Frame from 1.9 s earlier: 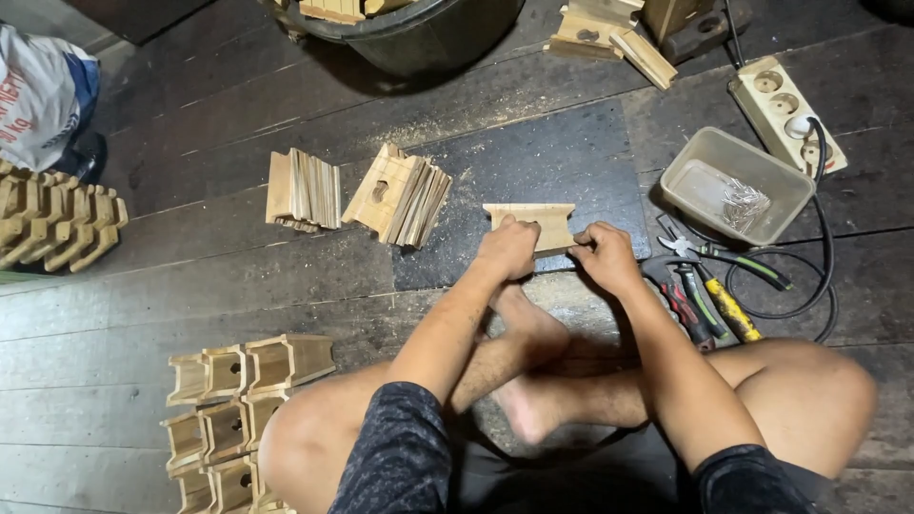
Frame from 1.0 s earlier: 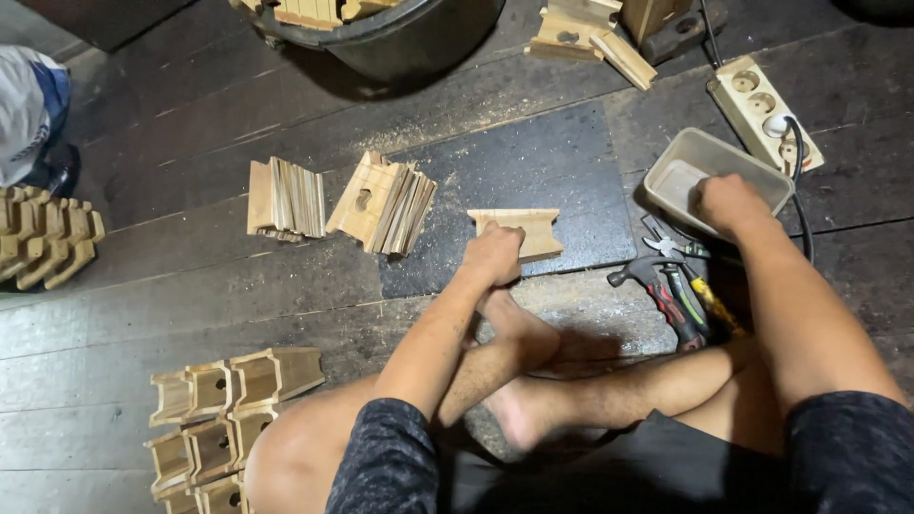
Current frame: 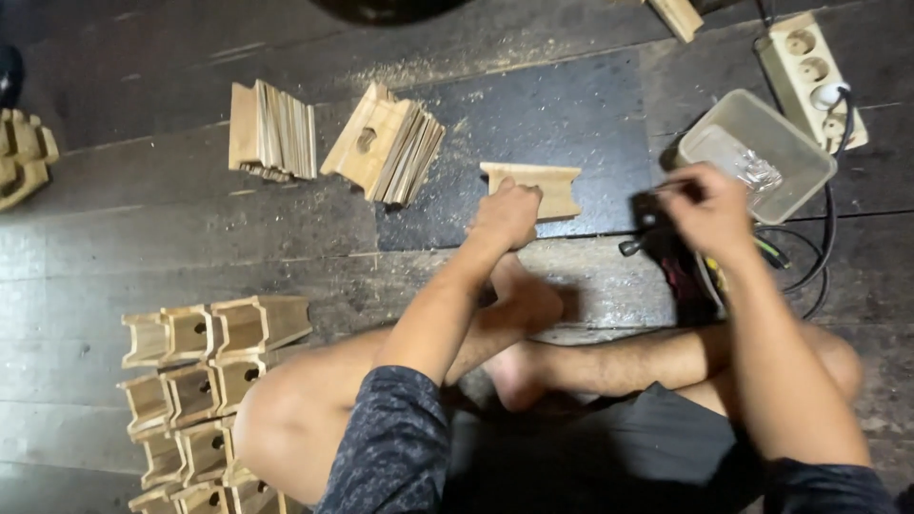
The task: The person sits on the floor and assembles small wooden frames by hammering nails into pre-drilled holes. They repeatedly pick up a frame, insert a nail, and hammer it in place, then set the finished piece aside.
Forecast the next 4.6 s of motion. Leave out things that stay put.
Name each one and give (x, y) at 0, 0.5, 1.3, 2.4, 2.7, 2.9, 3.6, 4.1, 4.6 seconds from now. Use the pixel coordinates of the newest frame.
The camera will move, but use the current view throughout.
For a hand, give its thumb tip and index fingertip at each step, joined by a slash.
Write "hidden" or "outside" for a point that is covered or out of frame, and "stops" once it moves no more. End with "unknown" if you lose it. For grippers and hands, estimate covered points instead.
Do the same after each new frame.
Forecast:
red and black claw hammer: (677, 271) (677, 271) (677, 271) (644, 236) (600, 232) (592, 236) (626, 223) (619, 232) (612, 225)
left hand: (520, 224)/(532, 217) (528, 225)/(535, 209) (533, 223)/(537, 210) (532, 224)/(536, 210) (533, 227)/(535, 210) (532, 226)/(534, 209) (538, 214)/(536, 205) (536, 210)/(538, 212) (543, 200)/(542, 199)
right hand: (667, 192)/(666, 181) (570, 211)/(566, 203) (569, 216)/(561, 213) (627, 255)/(663, 212) (592, 264)/(603, 220) (589, 264)/(595, 227) (602, 254)/(623, 242) (603, 257)/(621, 249) (596, 252)/(610, 249)

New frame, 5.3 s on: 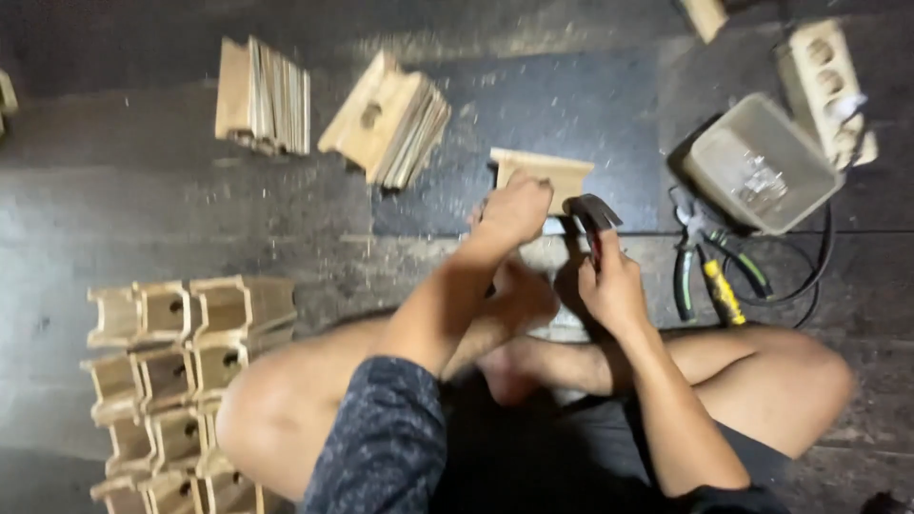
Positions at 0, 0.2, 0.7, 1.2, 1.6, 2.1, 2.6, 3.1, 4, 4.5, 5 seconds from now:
red and black claw hammer: (594, 233) (591, 237) (640, 256) (655, 266) stops
left hand: (546, 203)/(543, 202) (546, 204)/(541, 207) (530, 200)/(542, 185) (498, 219)/(508, 177) (501, 212)/(503, 189) (509, 214)/(503, 197) (510, 212)/(501, 199) (516, 215)/(508, 210) stops
right hand: (587, 260)/(596, 235) (585, 262)/(594, 245) (624, 270)/(636, 237) (762, 190)/(762, 188) (768, 187)/(761, 176) (743, 155)/(733, 145) (624, 194)/(629, 180) (579, 206)/(567, 201) (532, 204)/(531, 201) (531, 203)/(531, 201) (577, 206)/(601, 178)

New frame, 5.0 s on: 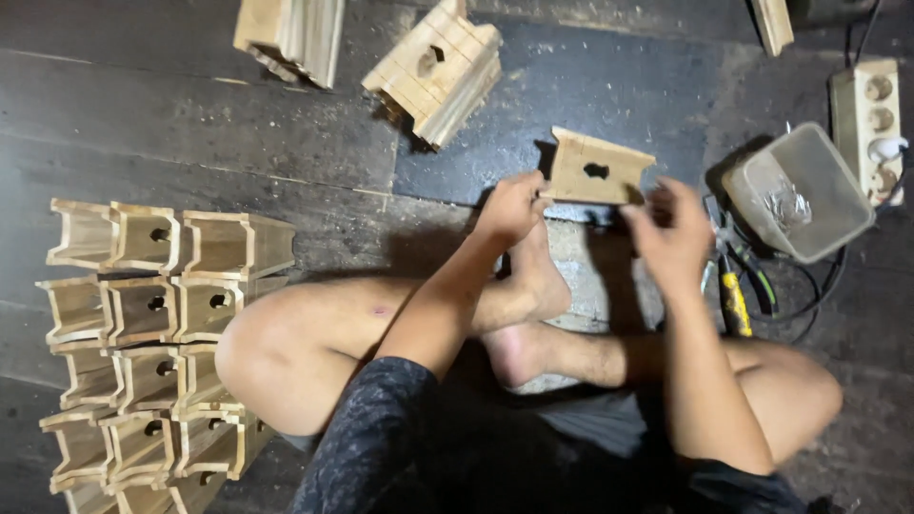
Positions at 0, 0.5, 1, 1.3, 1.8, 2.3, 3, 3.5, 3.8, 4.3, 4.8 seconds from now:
red and black claw hammer: (675, 273) (672, 269) (673, 268) (673, 267) (671, 269) (682, 248) (604, 228) (642, 228) (604, 225) (634, 226) (608, 230)
left hand: (552, 204)/(543, 198) (568, 192)/(565, 190) (566, 183)/(570, 186) (560, 191)/(585, 178) (565, 199)/(589, 175) (559, 195)/(573, 180) (584, 169)/(576, 189) (549, 197)/(546, 185) (552, 200)/(539, 198) stops
right hand: (627, 206)/(659, 182) (663, 293)/(681, 282) (664, 288)/(681, 274) (664, 286)/(680, 273) (661, 287)/(677, 274) (650, 269)/(677, 242) (591, 260)/(602, 217) (619, 261)/(645, 217) (577, 254)/(597, 210) (610, 247)/(619, 242) (589, 250)/(593, 239)

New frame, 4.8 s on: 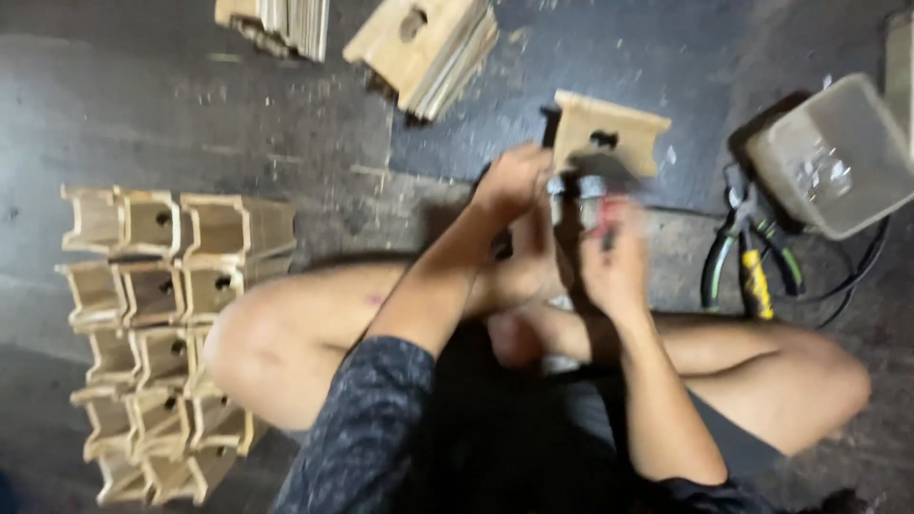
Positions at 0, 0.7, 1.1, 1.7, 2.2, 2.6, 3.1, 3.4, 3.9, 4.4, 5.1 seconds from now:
red and black claw hammer: (607, 207) (600, 208) (655, 238) (664, 258) (664, 258) (664, 258) (664, 258) (664, 258) (685, 243) (706, 227) (690, 208)
left hand: (561, 170)/(551, 172) (557, 181)/(557, 171) (554, 173)/(541, 174) (592, 127)/(559, 115) (587, 129)/(563, 118) (587, 129)/(566, 119) (587, 129)/(567, 119) (586, 130)/(565, 119) (584, 126)/(563, 117) (584, 127)/(558, 115) (582, 129)/(555, 115)
right hand: (591, 228)/(596, 216) (588, 234)/(603, 193) (629, 262)/(659, 223) (675, 171)/(683, 173) (653, 186)/(653, 171) (624, 168)/(626, 150) (618, 171)/(621, 160) (615, 170)/(619, 159) (621, 185)/(651, 159) (680, 258)/(720, 225) (655, 232)/(685, 208)

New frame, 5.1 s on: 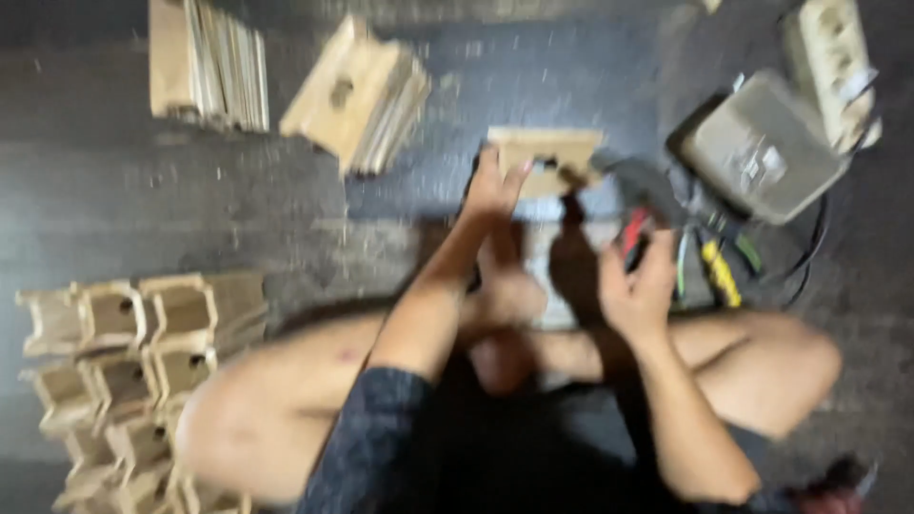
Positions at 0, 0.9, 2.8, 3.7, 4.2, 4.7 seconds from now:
wooden frame with keyhole: (546, 160) (546, 157) (692, 248) (706, 258) (661, 207) (520, 168)
red and black claw hammer: (637, 221) (612, 218) (602, 304) stops
plain wooden side panel: hidden hidden (155, 23) (472, 175) (529, 179) hidden
left hand: (528, 154)/(502, 142) (533, 153)/(508, 141) (197, 24)/outside (530, 196)/(558, 141) (490, 181)/(515, 180) (492, 201)/(476, 152)
right hand: (612, 246)/(635, 219) (593, 244)/(612, 224) (699, 244)/(657, 239) (729, 287)/(757, 244) (635, 266)/(700, 175) (546, 212)/(530, 153)

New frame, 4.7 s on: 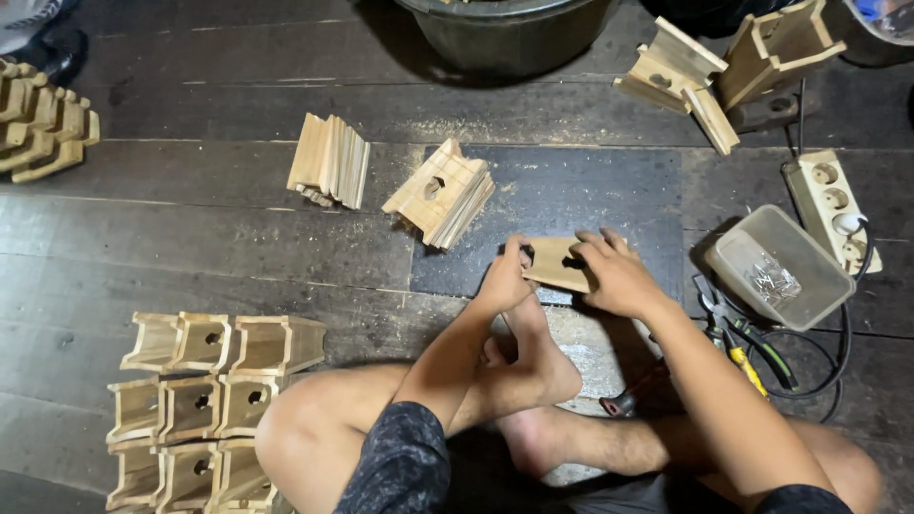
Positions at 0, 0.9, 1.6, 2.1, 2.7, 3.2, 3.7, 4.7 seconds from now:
wooden frame with keyhole: (563, 263) (579, 254) (582, 255) (586, 257) (595, 257) (579, 258) (587, 253) (584, 253)
left hand: (537, 288)/(526, 246) (538, 284)/(533, 272) (584, 287)/(581, 265) (565, 283)/(586, 272) (574, 277)/(596, 271) (562, 279)/(580, 271) (576, 280)/(585, 267) (574, 279)/(584, 269)
right hand: (584, 301)/(572, 251) (615, 290)/(623, 277) (616, 290)/(624, 281) (736, 265)/(735, 249) (619, 239)/(637, 240) (796, 269)/(804, 257) (685, 277)/(692, 270) (637, 276)/(647, 276)

